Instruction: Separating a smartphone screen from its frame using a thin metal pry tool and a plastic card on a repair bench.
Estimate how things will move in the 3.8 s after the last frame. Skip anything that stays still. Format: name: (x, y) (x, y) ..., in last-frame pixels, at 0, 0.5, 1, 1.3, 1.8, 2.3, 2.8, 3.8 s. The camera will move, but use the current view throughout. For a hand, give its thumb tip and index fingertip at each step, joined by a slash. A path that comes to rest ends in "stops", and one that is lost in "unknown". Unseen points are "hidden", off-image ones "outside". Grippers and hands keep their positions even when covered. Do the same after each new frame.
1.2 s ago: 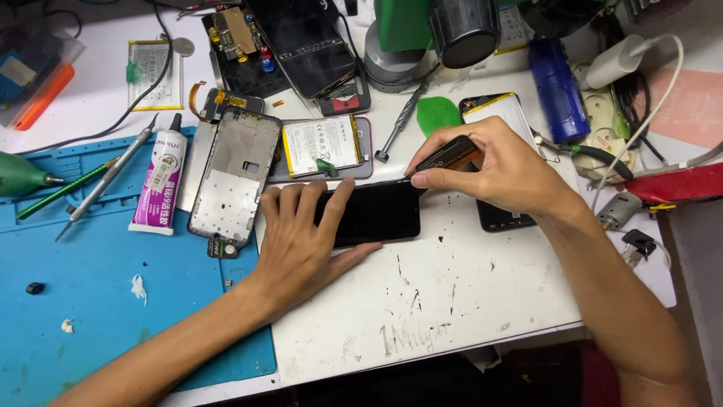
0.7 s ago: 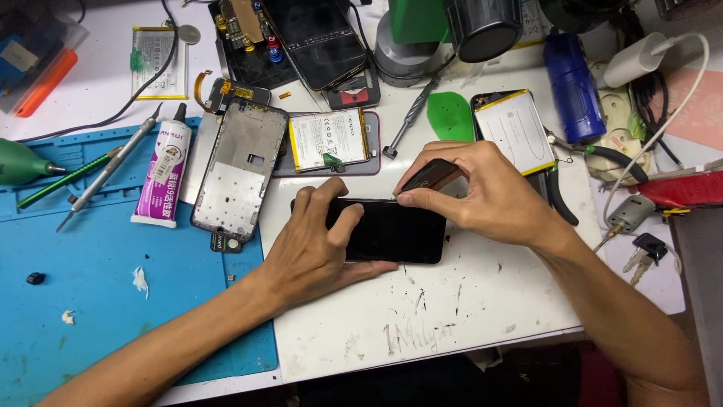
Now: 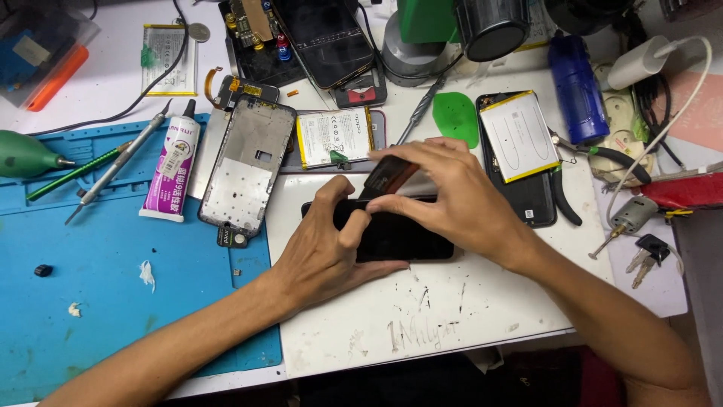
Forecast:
black smartphone: (382, 230) (367, 202) (378, 203) (379, 206) (381, 207) (381, 202) (381, 199) (397, 193)
black and orange pry card: (389, 176) (359, 138) (375, 141) (379, 143) (385, 144) (382, 137) (384, 132) (371, 129)
left hand: (402, 265)/(364, 212) (382, 226)/(348, 189) (389, 225)/(355, 197) (387, 225)/(355, 197) (391, 227)/(355, 201) (392, 230)/(347, 189) (376, 228)/(331, 187) (379, 228)/(324, 175)
right hand: (372, 212)/(368, 161) (404, 225)/(395, 157) (416, 222)/(414, 164) (408, 225)/(421, 173) (414, 233)/(419, 174) (414, 229)/(412, 168) (422, 221)/(423, 162) (439, 216)/(427, 141)

